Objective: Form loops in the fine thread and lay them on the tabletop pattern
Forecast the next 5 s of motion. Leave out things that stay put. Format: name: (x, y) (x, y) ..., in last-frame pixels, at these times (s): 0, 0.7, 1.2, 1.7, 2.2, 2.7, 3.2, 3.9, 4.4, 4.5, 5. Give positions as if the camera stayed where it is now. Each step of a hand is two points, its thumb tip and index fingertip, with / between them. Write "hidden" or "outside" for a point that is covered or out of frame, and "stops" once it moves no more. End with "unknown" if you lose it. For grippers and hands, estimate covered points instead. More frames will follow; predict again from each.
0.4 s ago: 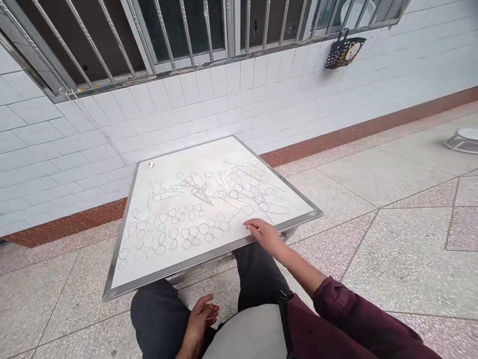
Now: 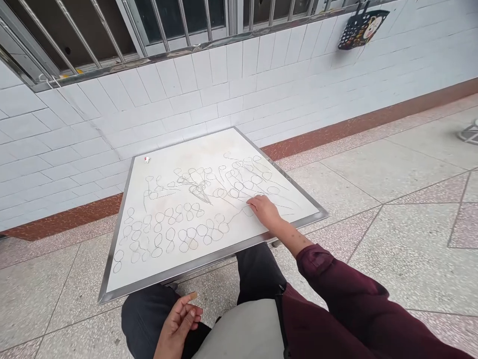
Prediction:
thin wire-like thread piece: hidden (261, 196) (224, 235) (206, 263) (194, 259) (187, 277) (186, 282) stops
left hand: (194, 306)/(196, 295) (199, 281)/(199, 272) (206, 247)/(213, 242) (198, 268)/(204, 255) (189, 273)/(190, 257) (177, 283)/(180, 273) (176, 280)/(179, 269) (178, 281)/(182, 274) (181, 283)/(183, 270) (183, 285)/(182, 271) (182, 285)/(175, 267)
right hand: (252, 204)/(247, 204) (262, 197)/(259, 198) (229, 232)/(225, 236) (216, 249)/(208, 256) (199, 249)/(194, 239) (192, 273)/(194, 270) (191, 288)/(191, 279) (187, 279)/(193, 273) stops

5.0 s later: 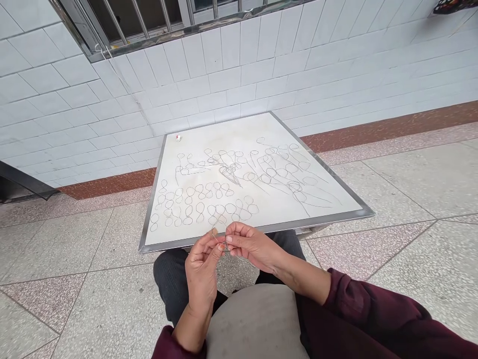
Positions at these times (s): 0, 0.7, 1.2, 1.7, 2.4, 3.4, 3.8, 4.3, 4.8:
thin wire-like thread piece: (224, 243) (222, 244) (214, 250) (212, 251) (212, 250) (213, 251) (222, 243) (223, 242) (218, 247)
left hand: (221, 245)/(213, 230) (222, 247)/(201, 227) (209, 247)/(193, 230) (207, 246)/(190, 230) (205, 243)/(191, 228) (207, 243)/(192, 231) (217, 246)/(206, 231) (223, 244)/(214, 227) (209, 241)/(196, 228)
right hand: (227, 237)/(229, 238) (225, 239)/(228, 242) (221, 253)/(218, 257) (217, 255)/(216, 262) (217, 253)/(215, 262) (219, 260)/(219, 273) (227, 231)/(222, 227) (225, 232)/(221, 236) (224, 248)/(220, 237)

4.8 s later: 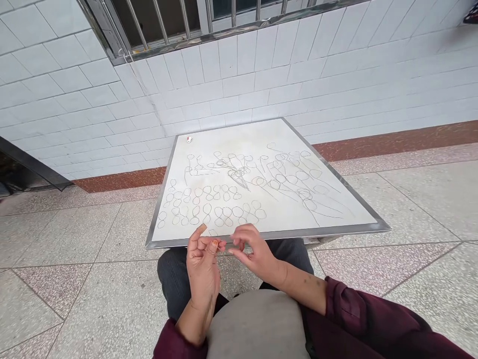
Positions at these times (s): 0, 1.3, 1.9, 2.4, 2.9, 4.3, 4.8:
thin wire-like thread piece: (225, 247) (217, 252) (225, 258) (226, 254) (223, 250) (228, 247) (226, 247)
left hand: (216, 240)/(204, 227) (206, 249)/(189, 236) (218, 261)/(210, 247) (219, 257)/(218, 241) (217, 251)/(214, 231) (225, 251)/(224, 232) (224, 246)/(217, 230)
right hand: (230, 249)/(227, 238) (229, 264)/(224, 265) (230, 258)/(228, 266) (232, 254)/(228, 255) (228, 255)/(227, 247) (232, 241)/(225, 239) (232, 244)/(231, 241)

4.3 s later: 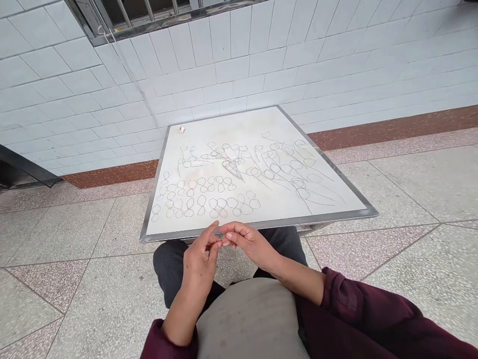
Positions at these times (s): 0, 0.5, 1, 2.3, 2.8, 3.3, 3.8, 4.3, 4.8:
thin wire-like thread piece: (222, 238) (220, 238) (221, 238) (224, 236) (223, 248) (219, 251) (217, 253) (213, 258) (219, 255)
left hand: (219, 242)/(217, 224) (218, 238)/(211, 222) (216, 236)/(209, 223) (222, 236)/(217, 220) (218, 249)/(210, 227) (214, 253)/(208, 228) (217, 262)/(214, 232) (213, 262)/(214, 234) (216, 255)/(217, 238)
right hand: (226, 233)/(219, 231) (226, 235)/(225, 232) (227, 230)/(228, 234) (229, 229)/(221, 232) (230, 233)/(219, 234) (226, 243)/(226, 244) (215, 245)/(220, 254) (213, 256)/(210, 256) (220, 251)/(221, 255)

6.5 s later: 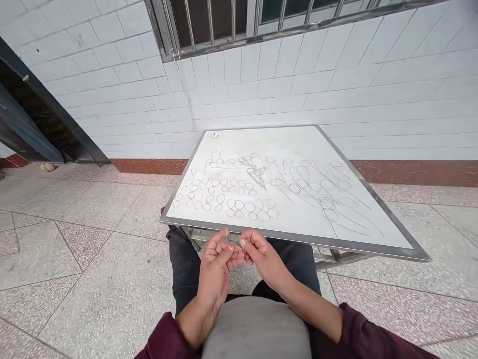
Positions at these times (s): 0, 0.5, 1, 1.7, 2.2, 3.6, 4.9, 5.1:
thin wire-like thread piece: (238, 246) (247, 241) (243, 239) (243, 242) stops
left hand: (234, 245)/(227, 233) (247, 241)/(239, 227) (239, 235)/(233, 224) (241, 240)/(235, 229) (233, 238)/(225, 227) stops
right hand: (241, 241)/(242, 246) (249, 236)/(250, 242) (247, 236)/(248, 240) (248, 238)/(247, 241) (244, 243)/(244, 241) (246, 236)/(243, 235) stops

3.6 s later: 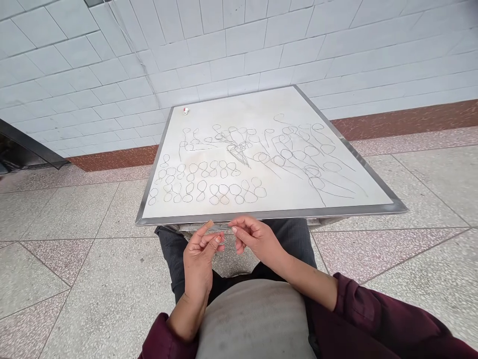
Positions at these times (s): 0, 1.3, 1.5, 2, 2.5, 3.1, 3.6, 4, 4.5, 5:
thin wire-like thread piece: (226, 232) (226, 235) (227, 236) (227, 234) (220, 257) (217, 261) (221, 259) (224, 240) stops
left hand: (219, 236)/(212, 224) (219, 238)/(212, 223) (218, 237)/(211, 223) (220, 249)/(209, 220) (227, 246)/(221, 222) (227, 248)/(224, 225) (226, 243)/(218, 222) (215, 239)/(215, 226) (222, 247)/(215, 230) (221, 240)/(215, 227)
right hand: (232, 228)/(229, 227) (236, 230)/(229, 234) (235, 230)/(228, 230) (237, 229)/(230, 231) (231, 243)/(228, 245) (230, 247)/(225, 252) (230, 239)/(231, 239) (233, 236)/(231, 233) (231, 234)/(229, 231) (228, 235)/(228, 233)

